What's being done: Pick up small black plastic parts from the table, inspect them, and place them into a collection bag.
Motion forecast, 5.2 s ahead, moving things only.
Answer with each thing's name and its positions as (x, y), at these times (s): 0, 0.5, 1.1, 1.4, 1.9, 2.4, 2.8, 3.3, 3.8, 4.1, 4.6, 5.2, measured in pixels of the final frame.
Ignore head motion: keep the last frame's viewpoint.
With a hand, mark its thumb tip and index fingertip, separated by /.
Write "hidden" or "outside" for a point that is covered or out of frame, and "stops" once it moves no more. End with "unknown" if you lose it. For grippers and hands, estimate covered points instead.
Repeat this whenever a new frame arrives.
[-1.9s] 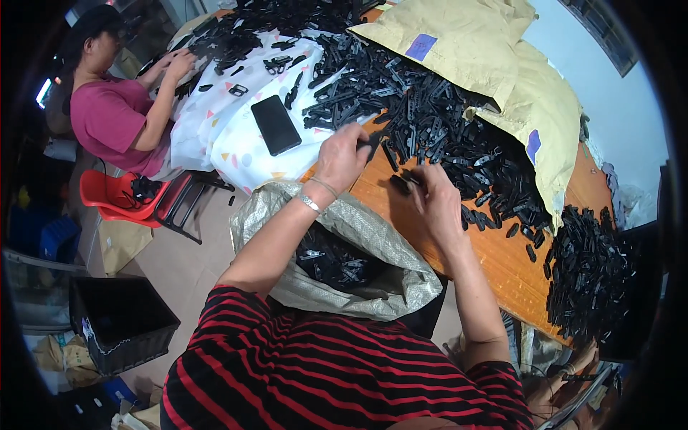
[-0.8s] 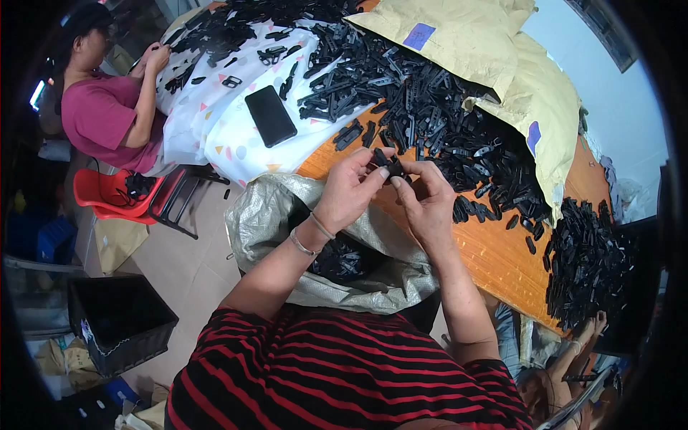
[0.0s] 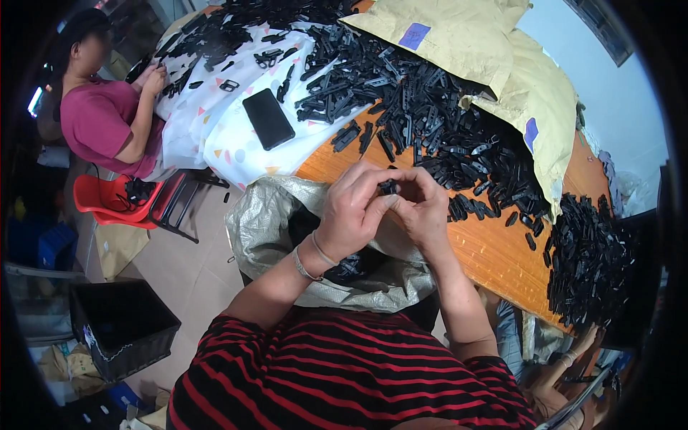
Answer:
long black plastic clip part: (385, 187) (339, 213) hidden hidden hidden hidden hidden hidden hidden hidden hidden hidden
short black plastic clip part: (390, 187) (343, 215) hidden hidden hidden hidden hidden hidden hidden hidden hidden hidden
long black plastic clip part: (346, 140) (346, 140) (346, 140) (354, 141) (363, 162) (365, 166) (367, 170) (370, 181) hidden hidden hidden hidden
short black plastic clip part: (398, 175) (398, 175) (396, 177) (403, 182) (389, 158) (386, 162) (388, 164) (379, 180) hidden hidden hidden hidden
long black plastic clip part: hidden hidden hidden hidden hidden hidden hidden hidden (369, 143) (369, 143) (372, 162) (373, 165)
short black plastic clip part: hidden hidden hidden hidden hidden hidden hidden hidden hidden (419, 162) (420, 175) (422, 179)
left hand: (389, 194)/(391, 171) (356, 223)/(354, 212) (349, 144)/(345, 134) (346, 143)/(342, 136) (370, 164)/(372, 148) (377, 169)/(379, 153) (375, 172)/(378, 155) (370, 181)/(374, 161) (322, 211)/(330, 199) (365, 151)/(363, 141) (362, 160)/(359, 154) (359, 166)/(356, 158)
right hand: (380, 195)/(392, 176) (346, 236)/(357, 217) (401, 185)/(401, 172) (405, 188)/(404, 179) (393, 169)/(397, 152) (389, 169)/(389, 152) (383, 175)/(389, 153) (365, 192)/(381, 179) (416, 185)/(419, 177) (421, 169)/(424, 162) (422, 187)/(424, 179) (422, 188)/(429, 178)

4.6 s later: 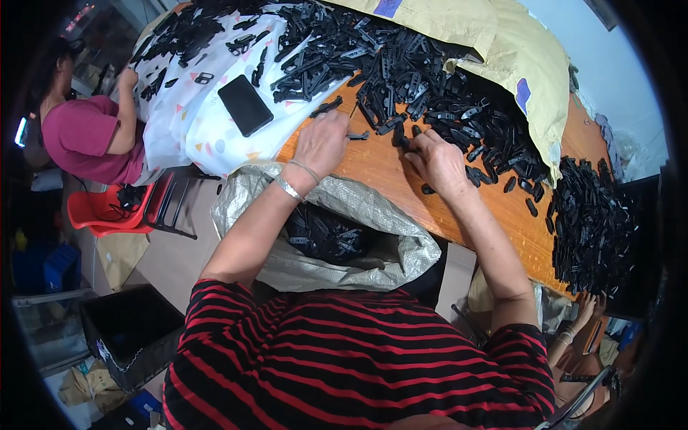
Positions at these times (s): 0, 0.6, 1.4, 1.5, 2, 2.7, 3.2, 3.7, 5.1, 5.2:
long black plastic clip part: (356, 137) (357, 140) (354, 140) (349, 135) (351, 134) (353, 138) (334, 164) hidden hidden hidden
short black plastic clip part: (409, 145) (411, 149) (372, 138) (371, 138) (370, 138) (365, 140) (341, 166) hidden hidden hidden
long black plastic clip part: (327, 106) (327, 106) (327, 106) (327, 106) (327, 106) (327, 106) (327, 106) (327, 106) (350, 133) (349, 133)
left hand: (346, 136)/(342, 130) (344, 142)/(339, 134) (363, 148)/(355, 126) (359, 144)/(351, 120) (358, 142)/(351, 112) (367, 151)/(360, 114) (344, 171)/(341, 149) (323, 130)/(322, 122) (362, 141)/(358, 126) (362, 140)/(355, 121)
right hand: (412, 158)/(413, 149) (412, 159)/(418, 147) (373, 145)/(371, 136) (375, 145)/(373, 136) (375, 148)/(375, 133) (356, 158)/(373, 136) (341, 186)/(355, 170) (409, 141)/(405, 133) (378, 138)/(375, 122) (378, 138)/(376, 123)

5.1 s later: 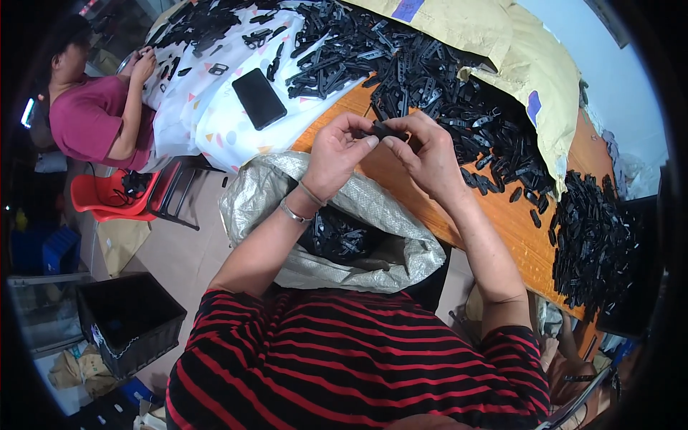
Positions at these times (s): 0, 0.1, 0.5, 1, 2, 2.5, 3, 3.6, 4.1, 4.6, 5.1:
long black plastic clip part: (363, 132) (362, 132) (365, 134) (366, 133) (360, 152) hidden hidden hidden hidden hidden hidden
short black plastic clip part: (388, 132) (387, 132) (387, 135) (382, 135) (375, 158) hidden hidden hidden hidden hidden hidden
long black plastic clip part: hidden hidden hidden hidden hidden hidden hidden hidden (386, 126) (373, 130) (373, 131)
short black plastic clip part: hidden hidden hidden hidden hidden hidden (420, 132) (415, 143) (397, 137) (395, 131) (390, 136)
left hand: (373, 142)/(370, 127) (374, 141)/(368, 121) (372, 140)/(366, 113) (375, 139)/(366, 110) (363, 159)/(358, 123) (334, 185)/(336, 178) (376, 119)/(377, 116) (361, 111)/(367, 107) (389, 138)/(391, 131) (385, 140)/(383, 117) (377, 140)/(376, 112)
right hand: (390, 139)/(388, 124) (390, 139)/(388, 124) (391, 143)/(390, 127) (390, 140)/(386, 125) (362, 168)/(377, 157) (399, 165)/(405, 161) (423, 138)/(427, 131) (420, 152)/(426, 143) (398, 133)/(401, 126) (398, 137)/(396, 125) (391, 145)/(393, 131)

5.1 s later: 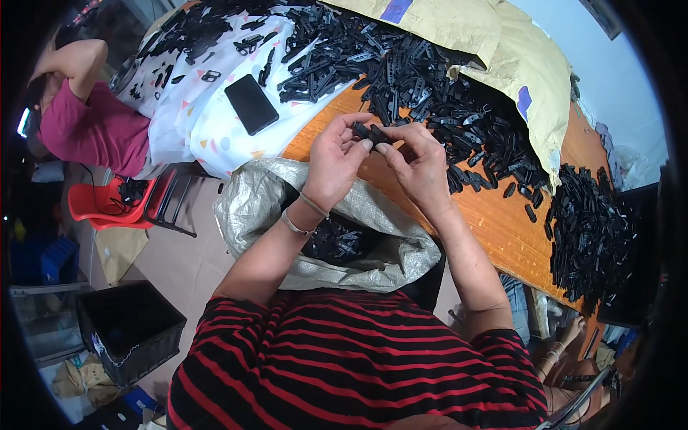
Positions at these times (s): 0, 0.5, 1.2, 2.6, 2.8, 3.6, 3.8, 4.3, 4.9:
long black plastic clip part: (393, 129) (393, 129) (393, 129) (380, 136) (378, 136) (378, 138) (380, 141) (365, 155) hidden
short black plastic clip part: hidden hidden hidden (406, 143) (400, 143) (391, 144) (391, 147) (373, 162) hidden
left hand: (369, 141)/(367, 114) (372, 146)/(370, 118) (332, 182)/(338, 174) (389, 144)/(390, 128) (386, 147)/(387, 130) (391, 155)/(388, 124) (389, 154)/(388, 127) (378, 162)/(379, 152) (351, 159)/(353, 149)
right hand: (383, 145)/(384, 131) (372, 149)/(384, 129) (383, 193)/(389, 181) (400, 149)/(406, 135) (400, 152)/(402, 138) (399, 156)/(397, 136) (391, 154)/(399, 132) (368, 172)/(383, 159) (434, 171)/(444, 167)

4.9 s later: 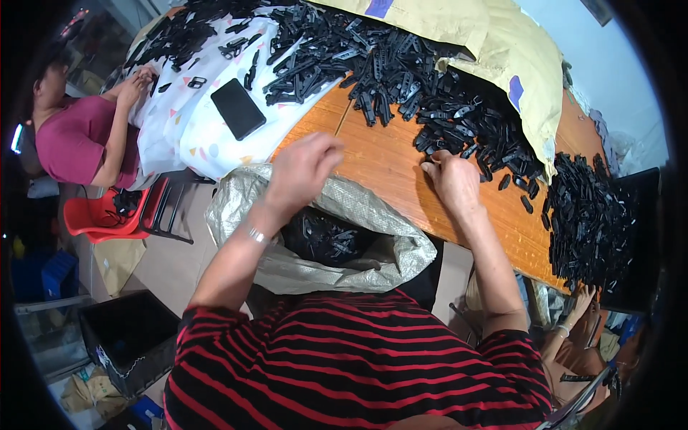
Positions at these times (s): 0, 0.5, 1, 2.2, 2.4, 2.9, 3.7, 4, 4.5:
long black plastic clip part: hidden hidden (371, 133) (379, 140) (369, 141) (332, 202) hidden hidden hidden
short black plastic clip part: (430, 161) (425, 171) (397, 133) (393, 141) (387, 145) (345, 208) hidden hidden hidden
short black plastic clip part: hidden hidden hidden hidden hidden hidden (401, 140) (398, 143) (410, 151)
left hand: (338, 159)/(340, 148) (360, 110)/(363, 107) (377, 142)/(379, 128) (376, 146)/(381, 128) (370, 149)/(375, 127) (322, 202)/(326, 188) (375, 115)/(382, 110) (369, 124)/(370, 117) (365, 142)/(358, 128)
right hand: (424, 165)/(435, 161) (418, 181)/(428, 172) (401, 139)/(402, 126) (383, 154)/(391, 131) (375, 158)/(387, 138) (361, 206)/(364, 183) (423, 142)/(413, 132) (399, 148)/(399, 145) (411, 153)/(413, 147)

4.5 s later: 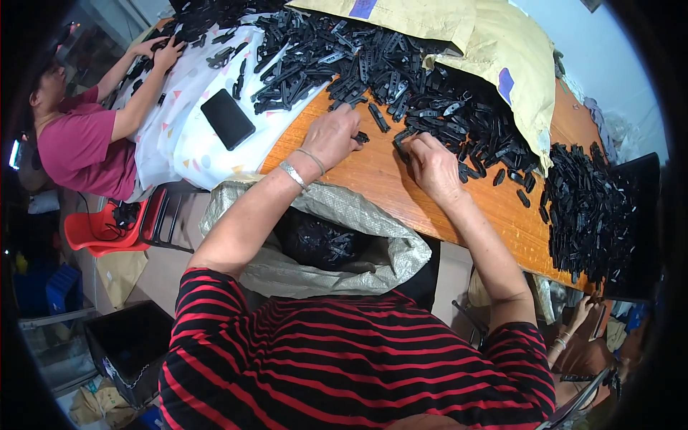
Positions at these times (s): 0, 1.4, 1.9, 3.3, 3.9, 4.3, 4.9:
long black plastic clip part: (360, 138) (362, 143) (359, 142) (357, 151) (361, 159) (350, 166) hidden
short black plastic clip part: (403, 153) (378, 147) (372, 149) (370, 157) (370, 161) (358, 169) hidden
left hand: (358, 145)/(351, 131) (369, 157)/(369, 137) (368, 160)/(367, 128) (366, 168)/(360, 135) (367, 170)/(366, 144) (360, 175)/(358, 157) (334, 186)/(336, 180)
right hand: (404, 154)/(406, 149) (380, 154)/(383, 143) (379, 154)/(381, 144) (373, 165)/(381, 155) (373, 170)/(381, 152) (354, 176)/(366, 157) (408, 147)/(408, 139)

